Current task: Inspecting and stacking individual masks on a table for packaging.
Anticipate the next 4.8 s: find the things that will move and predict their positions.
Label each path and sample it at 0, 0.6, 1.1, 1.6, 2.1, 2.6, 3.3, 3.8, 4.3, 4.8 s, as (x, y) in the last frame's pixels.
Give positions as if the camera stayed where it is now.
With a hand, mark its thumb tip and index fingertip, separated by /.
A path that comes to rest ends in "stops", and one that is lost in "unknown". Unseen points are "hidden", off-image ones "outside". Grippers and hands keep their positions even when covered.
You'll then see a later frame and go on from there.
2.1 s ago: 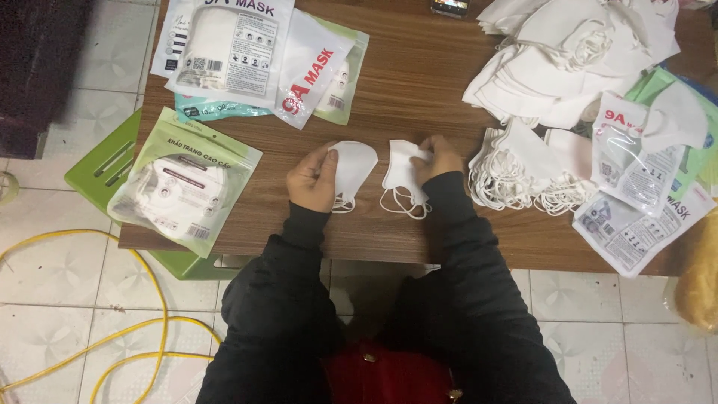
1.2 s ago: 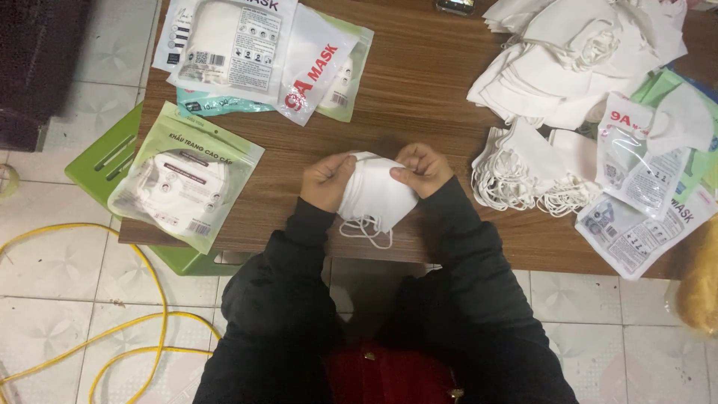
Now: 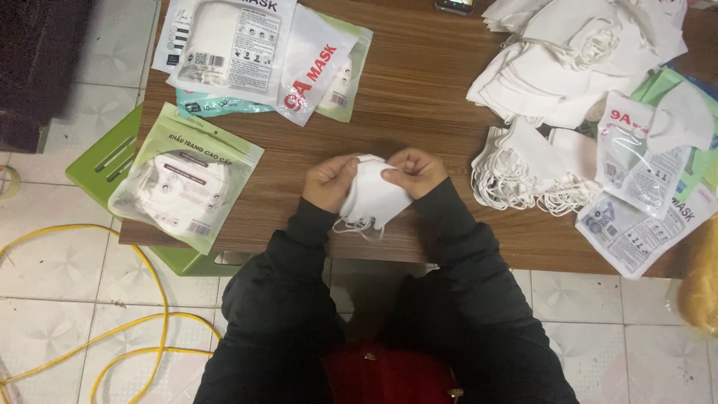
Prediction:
stack of white folded masks: (359, 189) (373, 185) (374, 183) (373, 184) (372, 183) (363, 171) (364, 175) (364, 176) (357, 171) (363, 177)
bunch of white folded masks: (517, 160) (517, 160) (516, 157) (511, 159) (513, 158) (468, 130) (435, 156) stops
white folded mask: hidden hidden hidden hidden hidden hidden hidden (423, 145) (412, 156) (379, 180)
left hand: (357, 159)/(363, 155) (360, 162)/(359, 154) (361, 162)/(359, 154) (360, 162)/(359, 155) (361, 162)/(360, 154) (346, 154)/(344, 145) (346, 152)/(343, 144) (348, 153)/(346, 144) (344, 151)/(343, 142) (356, 155)/(354, 144)
right hand: (382, 173)/(388, 165) (452, 130)/(474, 118) (482, 139)/(509, 131) (518, 155)/(566, 143) (526, 156)/(565, 139) (468, 132)/(499, 112) (435, 154)/(448, 131) (437, 154)/(450, 125) (429, 144)/(436, 135) (394, 163)/(397, 156)

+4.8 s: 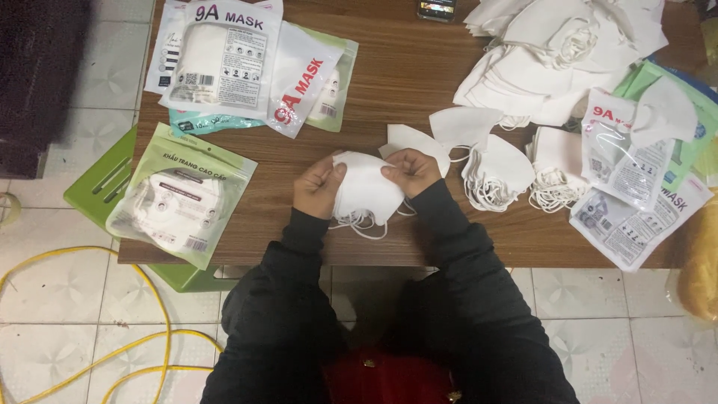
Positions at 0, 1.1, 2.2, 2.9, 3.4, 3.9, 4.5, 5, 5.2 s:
white folded mask: hidden hidden hidden (401, 152) (407, 154) (382, 180) (368, 191) hidden hidden
white folded mask: (462, 126) (462, 126) (462, 126) (462, 126) (462, 126) (462, 126) (462, 126) (455, 126) (442, 113)
right hand: (383, 169)/(386, 162) (414, 159)/(436, 132) (434, 134)/(436, 132) (410, 146)/(410, 142) (418, 149)/(428, 134) (392, 158)/(395, 151) (379, 166)/(381, 161) (462, 148)/(473, 137) (439, 131)/(447, 127)

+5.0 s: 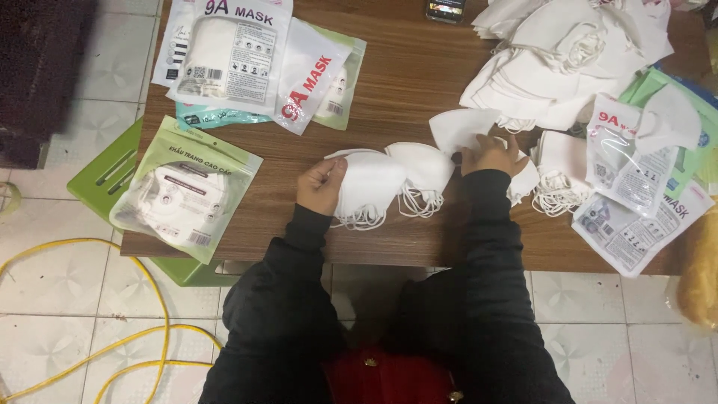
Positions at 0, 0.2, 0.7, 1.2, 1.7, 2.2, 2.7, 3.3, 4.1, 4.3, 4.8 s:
stack of white folded masks: (367, 184) (362, 182) (357, 188) (360, 182) (358, 185) (360, 191) (367, 189) (354, 177) (351, 186) (358, 190) (368, 190)
white folded mask: (461, 128) (449, 114) (371, 166) (402, 154) (374, 194) (375, 200) (373, 189) hidden hidden hidden hidden
white folded mask: hidden hidden hidden hidden hidden hidden hidden (411, 160) (390, 188) (378, 194) hidden
left hand: (343, 158)/(347, 154) (337, 157)/(340, 154) (349, 164)/(355, 159) (344, 159)/(349, 155) (349, 163)/(354, 160) (350, 166)/(362, 168) (349, 164)/(350, 165) (334, 156)/(335, 154) (343, 160)/(346, 158) (353, 164)/(356, 162) (351, 165)/(352, 162)
right hand: (467, 149)/(478, 139) (445, 132)/(454, 128) (370, 171)/(377, 143) (405, 166)/(406, 151) (385, 183)/(386, 182) (381, 182)/(383, 183) (388, 170)/(389, 172) (406, 174)/(428, 142) (397, 165)/(402, 156) (388, 170)/(392, 164) (390, 160)/(393, 156)

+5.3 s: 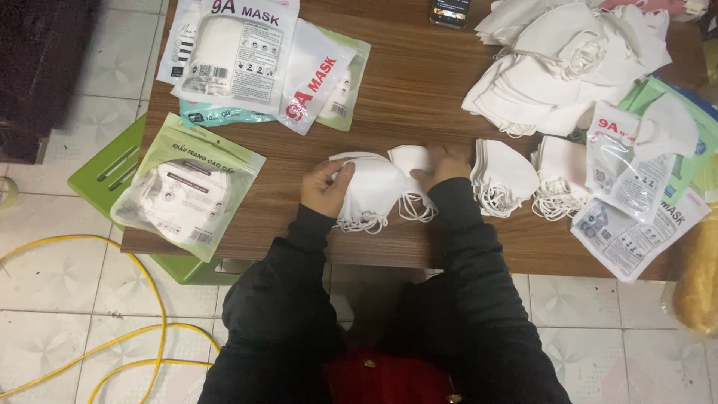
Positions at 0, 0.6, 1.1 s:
stack of white folded masks: (368, 187) (362, 182) (354, 190)
white folded mask: (411, 163) (420, 156) (386, 191)
right hand: (413, 168)/(432, 147) (444, 143)/(447, 139) (397, 167)/(401, 163)

